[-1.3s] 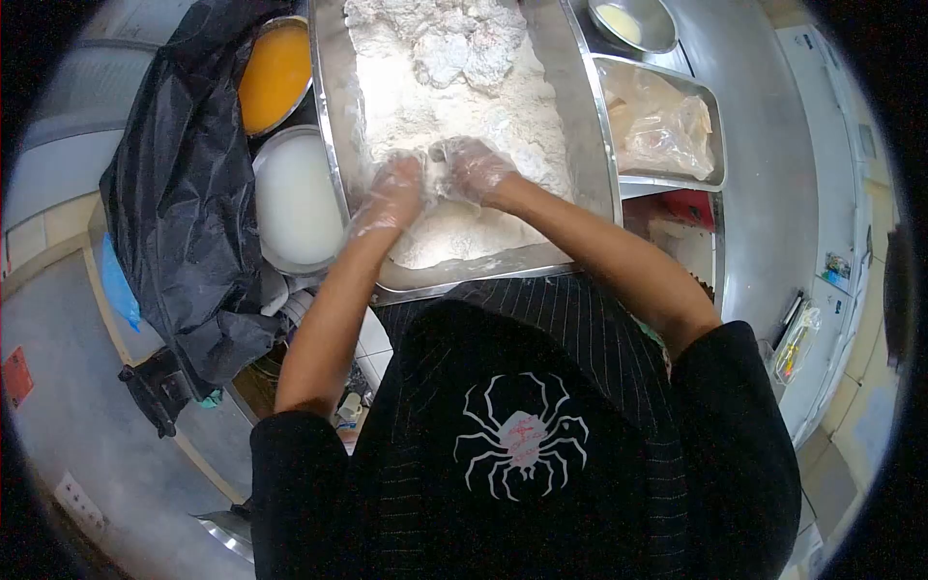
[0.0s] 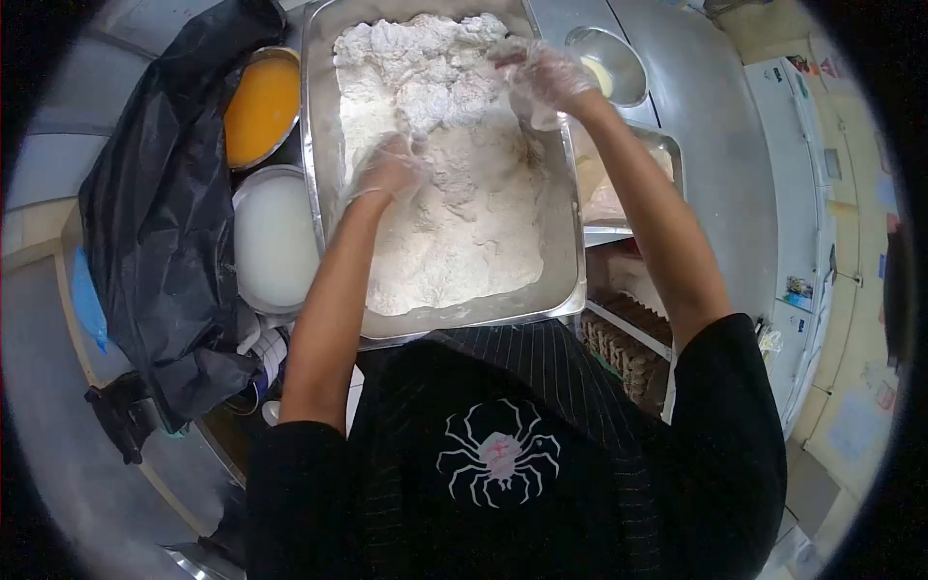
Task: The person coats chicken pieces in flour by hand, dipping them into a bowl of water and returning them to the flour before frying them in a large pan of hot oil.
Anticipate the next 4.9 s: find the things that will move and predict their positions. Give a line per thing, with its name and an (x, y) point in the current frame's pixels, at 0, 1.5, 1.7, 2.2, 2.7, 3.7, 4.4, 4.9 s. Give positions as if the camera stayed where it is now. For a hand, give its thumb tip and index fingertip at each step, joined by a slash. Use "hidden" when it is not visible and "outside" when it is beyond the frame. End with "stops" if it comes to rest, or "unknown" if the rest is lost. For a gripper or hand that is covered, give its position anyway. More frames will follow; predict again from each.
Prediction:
floured chicken piece: (500, 65) (437, 31) (485, 81) (496, 75) stops
floured chicken piece: hidden (399, 47) (412, 41) (393, 33) (419, 64) hidden hidden hidden
floured chicken piece: hidden hidden hidden outside (432, 29) (425, 41) stops
floured chicken piece: hidden hidden hidden hidden (379, 63) (369, 103) (413, 70) (417, 64)
small floured chicken piece: hidden hidden (474, 27) (474, 27) (474, 27) (474, 27) (475, 23) outside
left hand: (431, 157)/(413, 140) (397, 48)/(386, 55) (377, 27)/(371, 29) (360, 11)/(362, 19) (389, 55)/(343, 55) (367, 95)/(348, 101) (444, 69)/(417, 39) (378, 24)/(358, 15)
right hand: (507, 73)/(498, 59) (469, 11)/(452, 10) (487, 53)/(482, 43) (417, 24)/(418, 8) (482, 31)/(475, 24) (380, 45)/(380, 37) (468, 45)/(474, 30) outside

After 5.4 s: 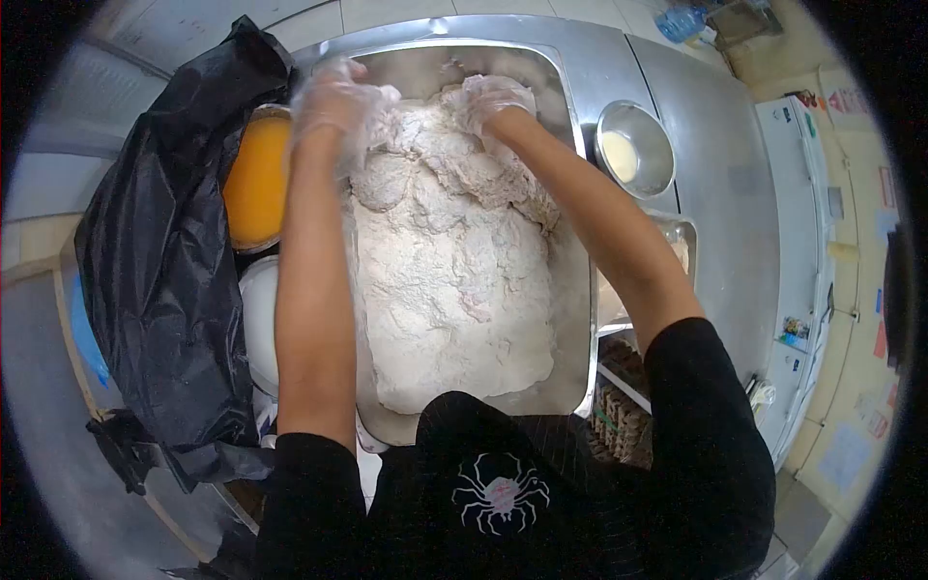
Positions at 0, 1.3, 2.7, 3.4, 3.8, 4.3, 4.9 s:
large floured chicken piece: hidden (478, 201) (440, 222) (417, 239) (422, 268) (397, 265) (416, 259)
small floured chicken piece: (381, 123) (449, 114) (417, 134) (405, 142) (407, 140) (483, 118) (491, 110)
small floured chicken piece: (476, 101) (496, 92) (485, 103) (507, 108) (507, 108) hidden hidden
left hand: (370, 85)/(357, 67) (472, 128)/(456, 116) (409, 220)/(412, 203) (383, 243)/(378, 216) (390, 265)/(381, 233) (378, 262)/(382, 238) (398, 256)/(400, 235)
right hand: (474, 109)/(477, 101) (490, 98)/(492, 87) (476, 107)/(477, 99) (417, 142)/(421, 113) (430, 148)/(416, 127) (515, 99)/(513, 85) (464, 152)/(463, 143)

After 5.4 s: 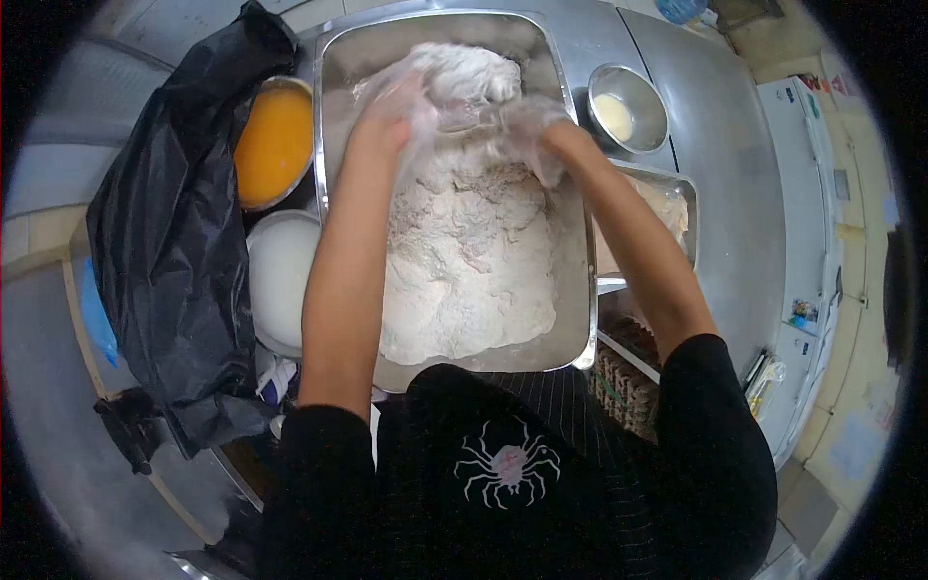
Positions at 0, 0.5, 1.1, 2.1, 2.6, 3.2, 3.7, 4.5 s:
large steel tray of flour: (457, 203) (457, 203) (457, 203) (457, 203) (457, 203) (447, 205) (467, 181) (459, 423)
left hand: (425, 66)/(437, 70) (414, 202)/(397, 165) (473, 210)/(464, 198) (402, 183)/(432, 171) (460, 434)/(474, 391) (444, 416)/(470, 394) (480, 443)/(476, 428) outside
right hand: (506, 152)/(498, 125) (492, 117)/(485, 93) (517, 204)/(524, 193) (460, 286)/(458, 254) (698, 245)/(700, 231) (709, 240)/(701, 218) (439, 2)/outside (508, 426)/(491, 395)

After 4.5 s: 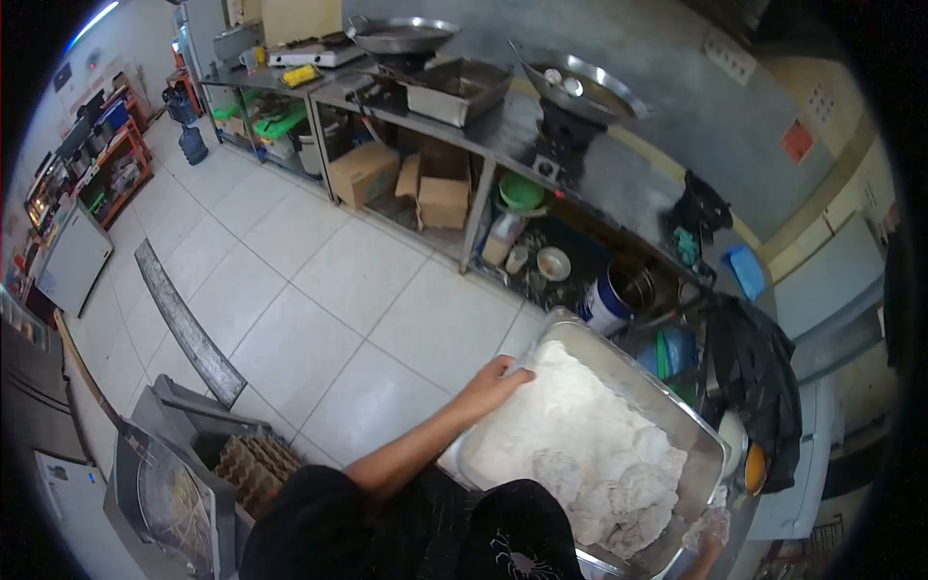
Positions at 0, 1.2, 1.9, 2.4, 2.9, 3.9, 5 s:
large steel tray of flour: (587, 449) (258, 173) (295, 105) (303, 99) (314, 107) (309, 102) (308, 89)
small steel tray of yellow food: (302, 75) (302, 75) (302, 75) (302, 75) (300, 77) (268, 80) (270, 76)
left hand: (527, 371)/(522, 370) (181, 178)/(185, 183) (241, 87)/(245, 92) (240, 89)/(246, 93) (280, 75)/(279, 78) (249, 88)/(250, 90) (245, 94)/(247, 99)
right hand: (705, 513)/(706, 510) (301, 93)/(308, 94) (335, 61)/(339, 61) (333, 49)/(339, 50) (337, 50)/(342, 50) (336, 49)/(341, 49) (347, 107)/(345, 109)

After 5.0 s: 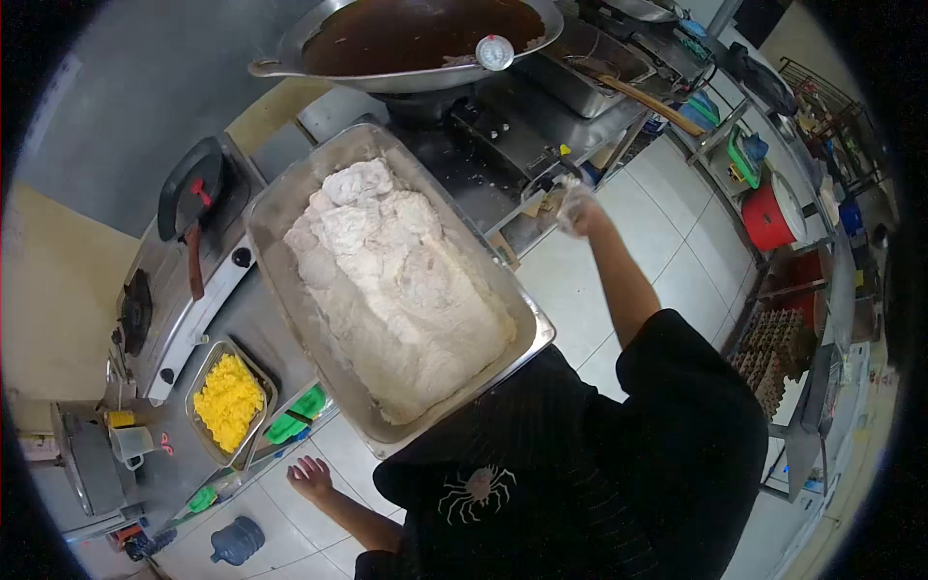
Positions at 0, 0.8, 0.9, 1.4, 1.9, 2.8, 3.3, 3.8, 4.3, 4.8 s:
round mesh skimmer: (618, 61) (618, 61) (618, 61) (597, 66) (617, 44) outside outside (393, 52) (357, 23) (395, 2)
dial thermometer: (494, 52) (494, 52) (494, 52) (494, 52) (494, 52) (478, 50) (489, 35) outside outside outside
left hand: (286, 464)/(293, 460) (282, 428)/(280, 418) (285, 422)/(282, 414) (290, 387)/(283, 381) (275, 362)/(273, 360) (505, 50)/(500, 30) (511, 43)/(501, 3) outside outside outside
right hand: (571, 177)/(564, 184) (564, 184)/(568, 184) (588, 170)/(586, 162) (653, 81)/(658, 84) (671, 62)/(672, 63) (602, 8)/(597, 7) (609, 30)/(599, 26) (481, 35)/(469, 38) (467, 14)/(445, 15) (523, 1)/outside

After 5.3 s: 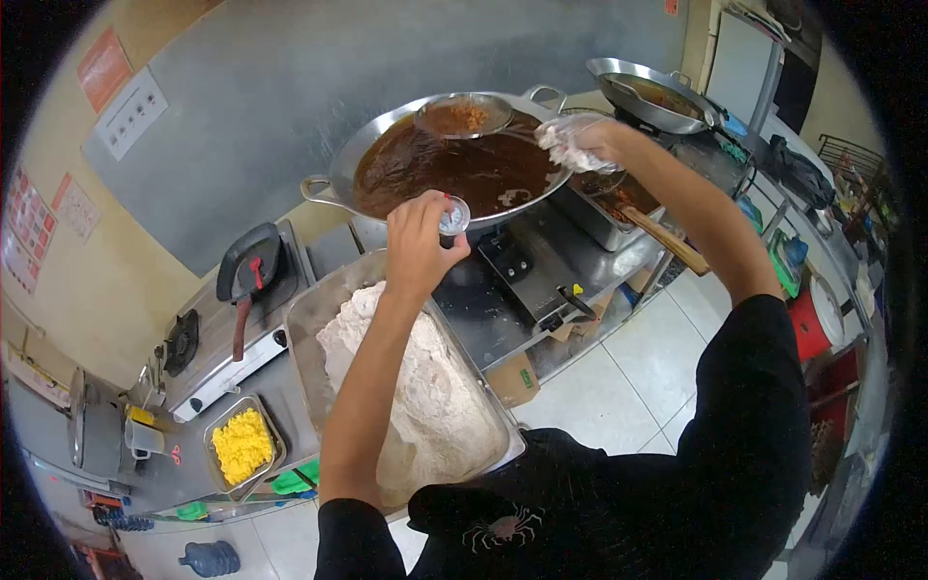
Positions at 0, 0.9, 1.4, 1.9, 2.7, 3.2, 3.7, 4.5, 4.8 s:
round mesh skimmer: (463, 116) (650, 164) (624, 180) stops
dial thermometer: (452, 216) (480, 211) stops
left hand: (456, 231)/(448, 202) (484, 231)/(478, 195) (302, 447)/(290, 440) (332, 500)/(335, 490) (340, 516)/(335, 508) (337, 530)/(338, 523) (337, 528)/(338, 520) (334, 534)/(336, 525) (336, 537)/(341, 526)
right hand: (556, 134)/(541, 133) (679, 197)/(684, 199) (645, 176)/(644, 162) (415, 375)/(422, 369) (402, 305)/(408, 304) (399, 310)/(404, 310) (393, 311)/(396, 312) (398, 319)/(393, 310) (401, 339)/(393, 336)

